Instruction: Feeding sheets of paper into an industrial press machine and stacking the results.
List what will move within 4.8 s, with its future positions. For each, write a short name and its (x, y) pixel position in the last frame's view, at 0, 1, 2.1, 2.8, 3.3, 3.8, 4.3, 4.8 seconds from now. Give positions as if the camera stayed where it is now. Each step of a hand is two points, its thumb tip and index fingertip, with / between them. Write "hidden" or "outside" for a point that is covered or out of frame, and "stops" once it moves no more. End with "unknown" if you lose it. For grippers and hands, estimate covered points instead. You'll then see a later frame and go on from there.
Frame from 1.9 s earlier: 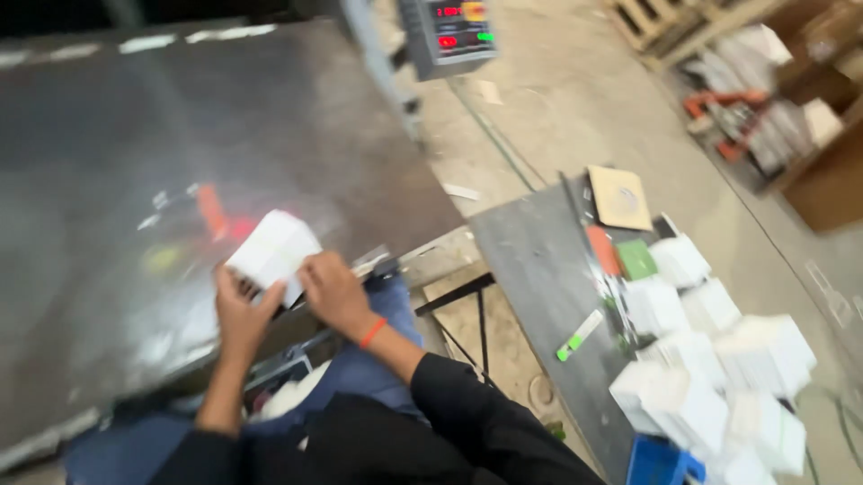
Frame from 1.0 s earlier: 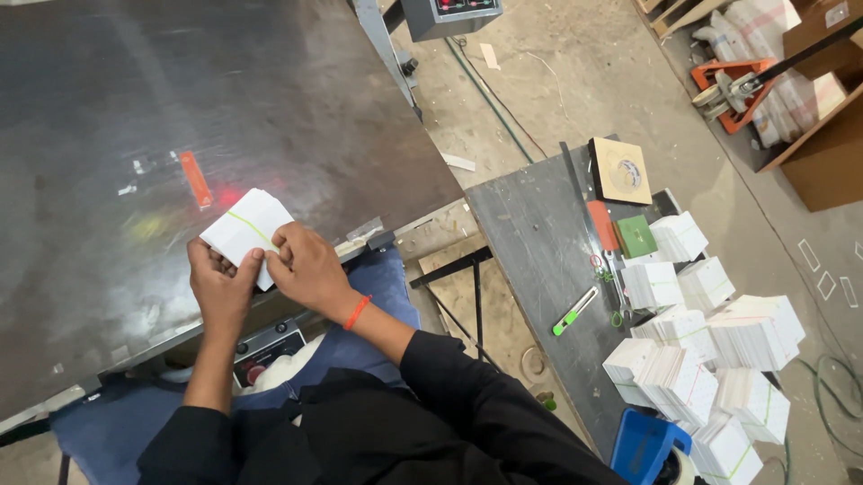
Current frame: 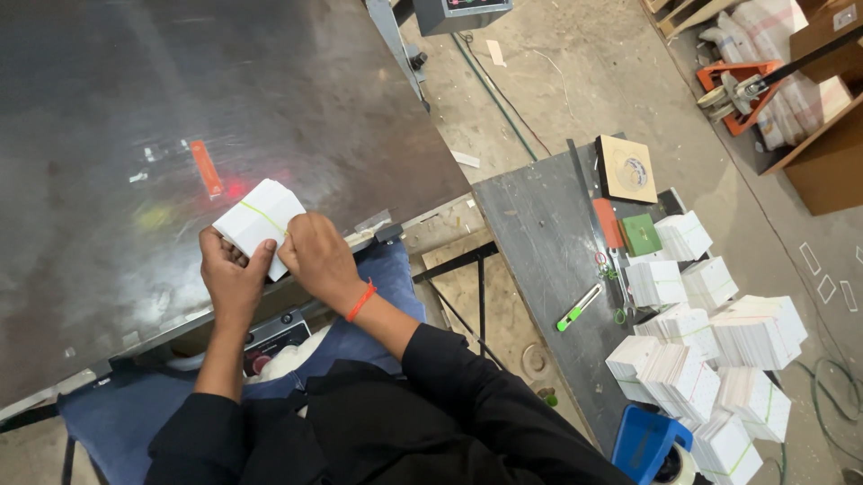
stack of white paper tags: (259, 225) (267, 230) (274, 223) (294, 227) (273, 226) (252, 217) (228, 204) (251, 222)
green rubber band: (263, 217) (382, 218) (589, 339) (589, 339) (589, 339) (589, 339) (589, 339) hidden
left hand: (270, 240)/(234, 222) (265, 242)/(233, 221) (272, 239)/(241, 218) (266, 262)/(250, 230) (283, 261)/(235, 222) (255, 253)/(230, 196) (242, 232)/(191, 190) (262, 251)/(189, 197)
right hand: (288, 239)/(295, 235) (387, 213)/(388, 209) (366, 208)/(363, 190) (314, 243)/(302, 226) (330, 282)/(323, 279) (275, 238)/(281, 173) (260, 229)/(264, 172) (280, 244)/(278, 174)

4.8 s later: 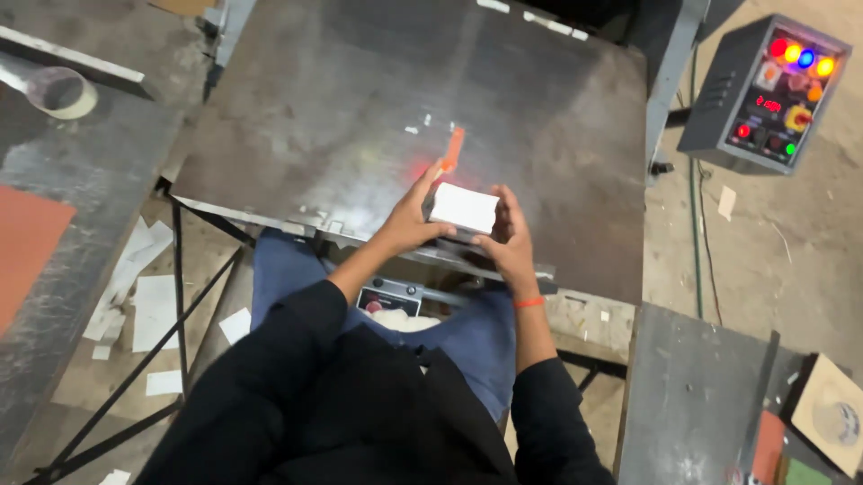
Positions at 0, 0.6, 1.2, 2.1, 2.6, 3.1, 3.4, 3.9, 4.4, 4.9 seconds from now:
right hand: (473, 237)/(504, 189) (466, 234)/(494, 185) (465, 224)/(484, 188) (470, 217)/(489, 185) (464, 226)/(484, 193) (474, 222)/(486, 191) (477, 220)/(484, 189) (482, 218)/(483, 189) (490, 220)/(488, 191) (476, 223)/(490, 194)

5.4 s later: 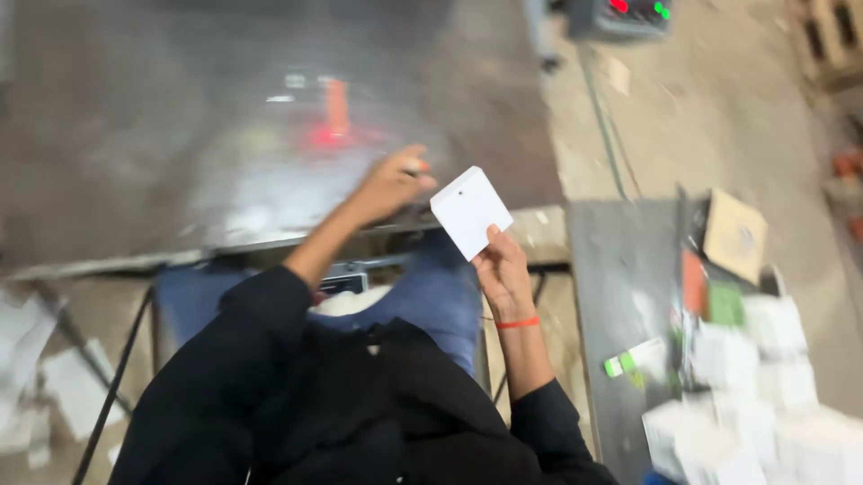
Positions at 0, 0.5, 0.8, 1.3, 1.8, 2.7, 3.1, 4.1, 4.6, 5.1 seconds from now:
stack of white paper tags: (471, 212) (621, 251) (622, 253) (619, 258) (616, 245) stops
thick stack of white paper tags: hidden (728, 467) (728, 467) (728, 467) (728, 467) (726, 450) (727, 446) (716, 435) (738, 447) (610, 296)
left hand: (424, 183)/(420, 160) (385, 169)/(394, 160) (385, 167)/(395, 159) (386, 167)/(396, 159) (381, 170)/(382, 177) (384, 167)/(386, 174) (384, 169)/(385, 177) (389, 170)/(390, 178) (388, 169)/(390, 176) (403, 204)/(410, 203)
right hand: (496, 227)/(485, 216) (639, 263)/(629, 262) (640, 264)/(628, 265) (633, 270)/(626, 278) (669, 334)/(658, 338) (747, 453)/(740, 473) (746, 443)/(745, 455) (731, 432)/(709, 445) (780, 469)/(753, 446) (649, 317)/(633, 290)

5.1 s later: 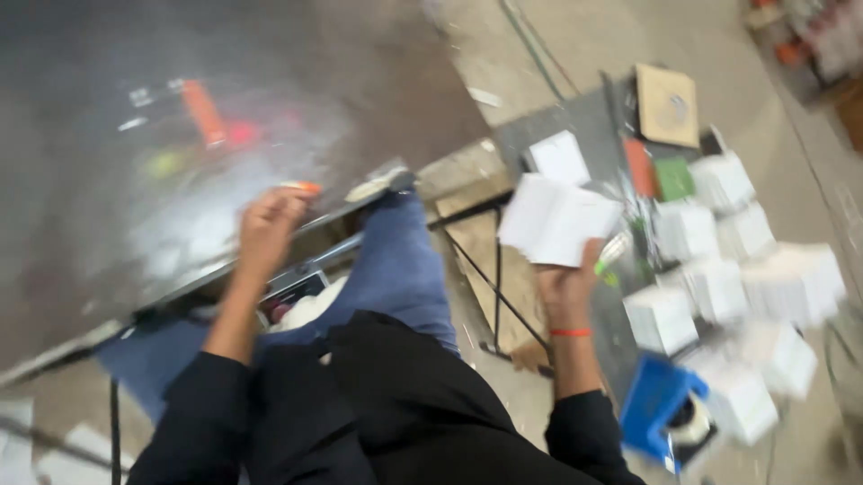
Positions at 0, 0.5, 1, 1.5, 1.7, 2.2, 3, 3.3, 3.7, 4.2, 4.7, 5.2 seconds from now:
thick stack of white paper tags: (557, 222) (218, 227) (243, 172) (244, 147) (244, 154) (250, 156) (235, 144) (230, 145) (216, 131) (212, 131) (211, 116) (218, 129)
thin stack of white paper tags: hidden hidden hidden hidden hidden hidden hidden hidden (255, 161) (251, 162) (340, 180) (668, 267)
pink rubber band: hidden (192, 227) (228, 160) (253, 130) (274, 108) (485, 176) hidden hidden hidden hidden hidden hidden
left hand: (304, 205)/(313, 200) (211, 250)/(188, 218) (271, 201)/(205, 192) (257, 173)/(210, 147) (258, 172)/(209, 146) (256, 171)/(208, 143) (254, 182)/(191, 139) (257, 185)/(181, 134) (211, 178)/(173, 131) (209, 172)/(171, 133) (224, 158)/(171, 122) (236, 161)/(182, 131)
right hand: (595, 240)/(576, 213) (240, 220)/(236, 192) (269, 204)/(270, 196) (280, 154)/(285, 146) (293, 123)/(298, 113) (495, 180)/(496, 173) (283, 165)/(271, 124) (270, 168)/(254, 134) (268, 169)/(263, 139) (271, 175)/(258, 141) (378, 184)/(378, 163) (678, 275)/(674, 279)

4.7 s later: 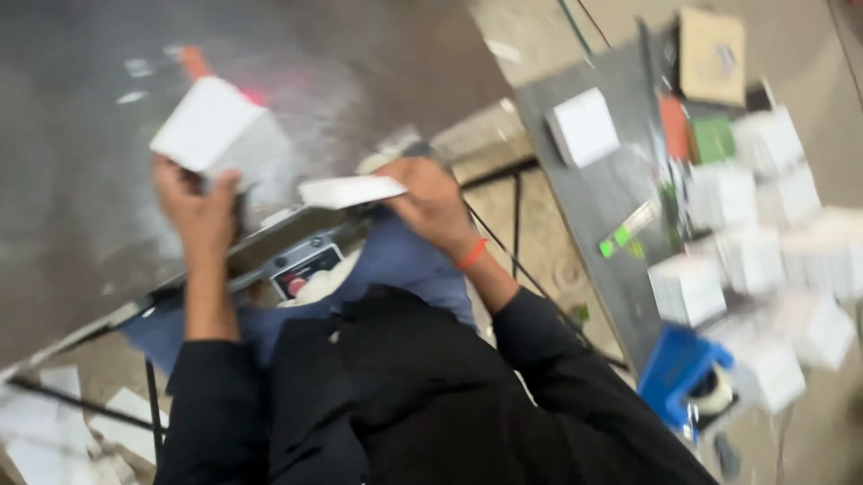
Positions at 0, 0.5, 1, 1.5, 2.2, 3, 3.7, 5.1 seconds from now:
thick stack of white paper tags: (218, 132) (227, 146) (220, 140) (304, 191) (261, 154) (256, 165) (267, 149) (269, 140)
thin stack of white paper tags: (352, 191) (703, 257) (691, 276) stops
left hand: (234, 175)/(179, 143) (246, 179)/(189, 153) (251, 182)/(173, 150) (270, 222)/(258, 186) (277, 207)/(192, 144) (276, 200)/(190, 144) (270, 192)/(204, 140) (270, 165)/(207, 124)
right hand: (392, 194)/(390, 173) (714, 266)/(710, 269) (717, 277)/(740, 295) (400, 168)/(336, 218) (286, 189)/(278, 143) (283, 196)/(235, 143) (286, 182)/(273, 118) (299, 146)/(281, 108)

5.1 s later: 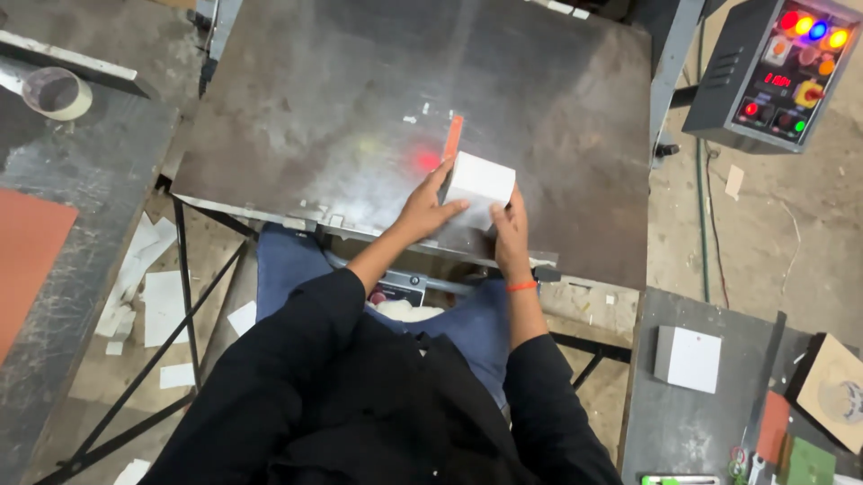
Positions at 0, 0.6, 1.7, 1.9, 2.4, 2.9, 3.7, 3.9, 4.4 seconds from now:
thick stack of white paper tags: (479, 189) (474, 197) (467, 196) (475, 220) (654, 303) (724, 337) (712, 342) (721, 342) (721, 342)
left hand: (467, 203)/(451, 155) (463, 215)/(445, 162) (449, 202)/(439, 165) (458, 212)/(461, 179) (513, 215)/(522, 197) (475, 190)/(483, 190) (520, 361)/(520, 357) (496, 295)/(493, 317) (337, 149)/(368, 149)
right hand: (499, 204)/(503, 175) (478, 216)/(497, 183) (486, 211)/(496, 183) (491, 233)/(504, 206) (665, 340)/(658, 327) (743, 362)/(731, 354) (730, 379)/(721, 396) (721, 362)/(723, 369) (454, 251)/(451, 241)

